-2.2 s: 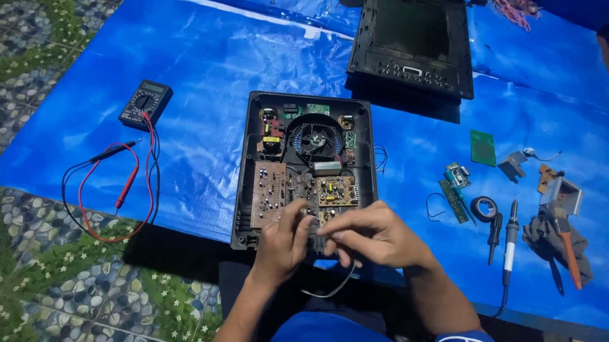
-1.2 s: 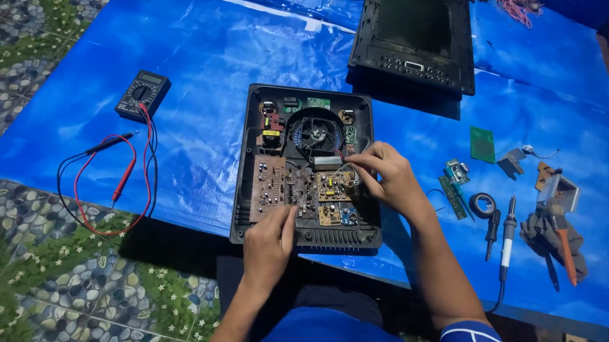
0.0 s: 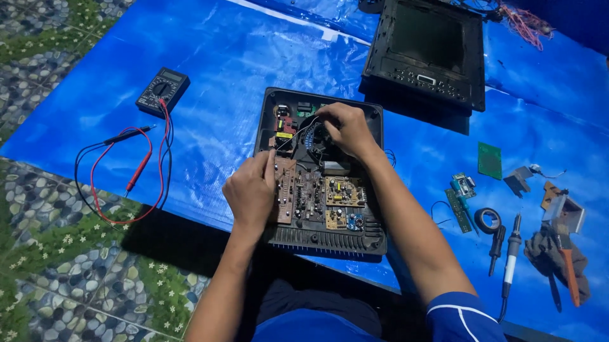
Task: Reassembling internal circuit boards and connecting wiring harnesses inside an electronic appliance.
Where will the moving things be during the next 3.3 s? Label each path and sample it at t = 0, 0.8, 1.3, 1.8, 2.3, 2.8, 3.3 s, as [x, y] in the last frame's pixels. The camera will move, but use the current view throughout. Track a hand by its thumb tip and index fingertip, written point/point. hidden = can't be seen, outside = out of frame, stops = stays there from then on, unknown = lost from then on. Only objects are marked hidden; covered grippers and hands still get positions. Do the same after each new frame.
thin gray wire: [297, 132] [293, 134] [292, 134] [290, 131] [280, 160] [280, 159] hidden
left hand: [274, 154]/[271, 164] [267, 155]/[267, 162] [265, 156]/[267, 162] [260, 153]/[263, 159] [228, 185]/[228, 177] [212, 184]/[216, 183] [184, 192]/[193, 198]
right hand: [327, 121]/[318, 114] [324, 122]/[315, 113] [321, 122]/[314, 114] [325, 125]/[318, 118] [335, 149]/[332, 146] [339, 149]/[337, 148] [333, 152]/[332, 148]

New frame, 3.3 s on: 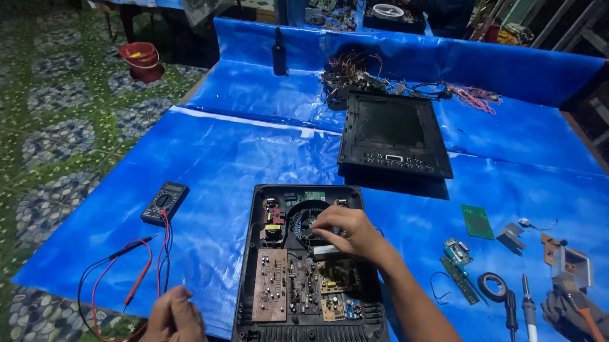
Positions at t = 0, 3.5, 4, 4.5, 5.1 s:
thin gray wire: hidden [265, 272] [273, 269] [283, 241] [292, 214]
right hand: [316, 233]/[313, 230] [314, 254]/[309, 252] [313, 253]/[316, 254] [316, 236]/[307, 231] [315, 217]/[309, 207]

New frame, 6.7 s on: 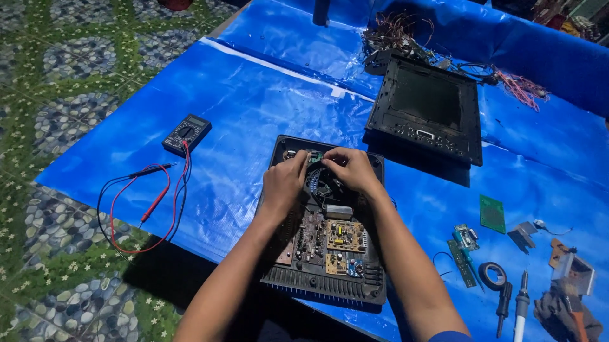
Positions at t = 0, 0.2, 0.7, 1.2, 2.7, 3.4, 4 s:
thin gray wire: [315, 162] [315, 162] [314, 162] [314, 164] hidden [300, 171] [299, 170]
left hand: [310, 157]/[305, 162] [310, 158]/[305, 161] [308, 161]/[304, 163] [308, 164]/[304, 168] [303, 167]/[300, 171] [281, 186]/[284, 198] [276, 186]/[272, 181]
right hand: [326, 163]/[325, 158] [327, 163]/[324, 157] [326, 164]/[324, 159] [326, 168]/[323, 163] [318, 166]/[311, 160] [321, 165]/[315, 159] [323, 164]/[319, 159]

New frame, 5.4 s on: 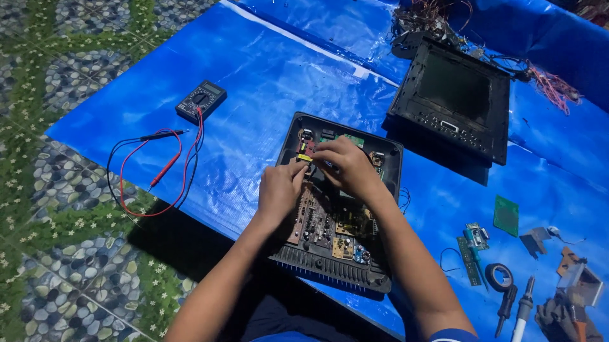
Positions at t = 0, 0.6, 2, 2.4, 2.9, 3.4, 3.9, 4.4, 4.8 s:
thin gray wire: [313, 163] [304, 173] [343, 152] [344, 151] [344, 151] [344, 152] [346, 152] [342, 156] [342, 155]
left hand: [306, 169]/[309, 166] [277, 168]/[281, 165] [290, 227]/[292, 210] stops
right hand: [321, 165]/[313, 157] [319, 177]/[315, 170] [315, 188]/[310, 185] [315, 186]/[311, 185] [313, 187]/[310, 186] [310, 187]/[310, 188] [311, 185]/[308, 181] [304, 185]/[300, 177] [304, 182]/[299, 175]

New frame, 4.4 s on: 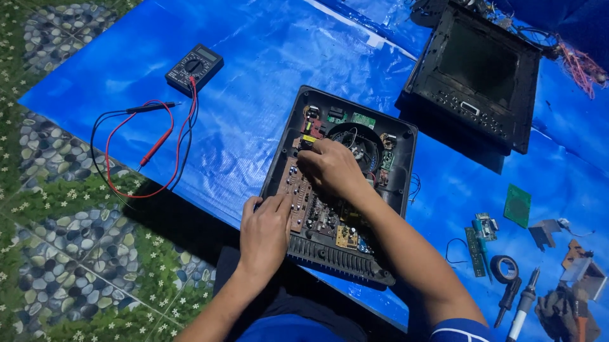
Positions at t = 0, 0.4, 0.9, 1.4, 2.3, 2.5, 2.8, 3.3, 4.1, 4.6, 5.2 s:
left hand: [290, 212]/[293, 194] [290, 213]/[293, 195] [289, 214]/[292, 196] [289, 214]/[292, 195] [289, 214]/[292, 196] [289, 214]/[293, 195] [289, 212]/[291, 191] [284, 213]/[287, 187] [289, 215]/[284, 189] stops

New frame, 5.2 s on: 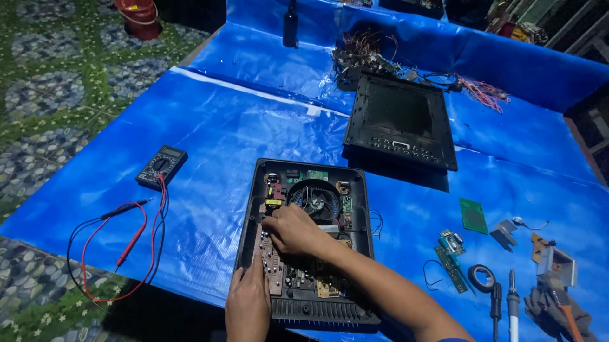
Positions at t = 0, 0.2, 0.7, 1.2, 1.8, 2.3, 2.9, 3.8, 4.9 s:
left hand: [262, 282]/[254, 256] [261, 284]/[253, 256] [254, 289]/[244, 261] [240, 274]/[230, 253] [236, 271]/[226, 251] [219, 282]/[209, 265] [214, 287]/[203, 272] [222, 290]/[213, 274] [230, 288]/[225, 273]
right hand: [274, 233]/[267, 221] [273, 233]/[266, 221] [271, 235]/[269, 227] [273, 219]/[278, 216] [271, 221]/[271, 214] [268, 244]/[267, 229] [271, 256]/[262, 240] [280, 251]/[272, 234] [306, 270]/[299, 250]

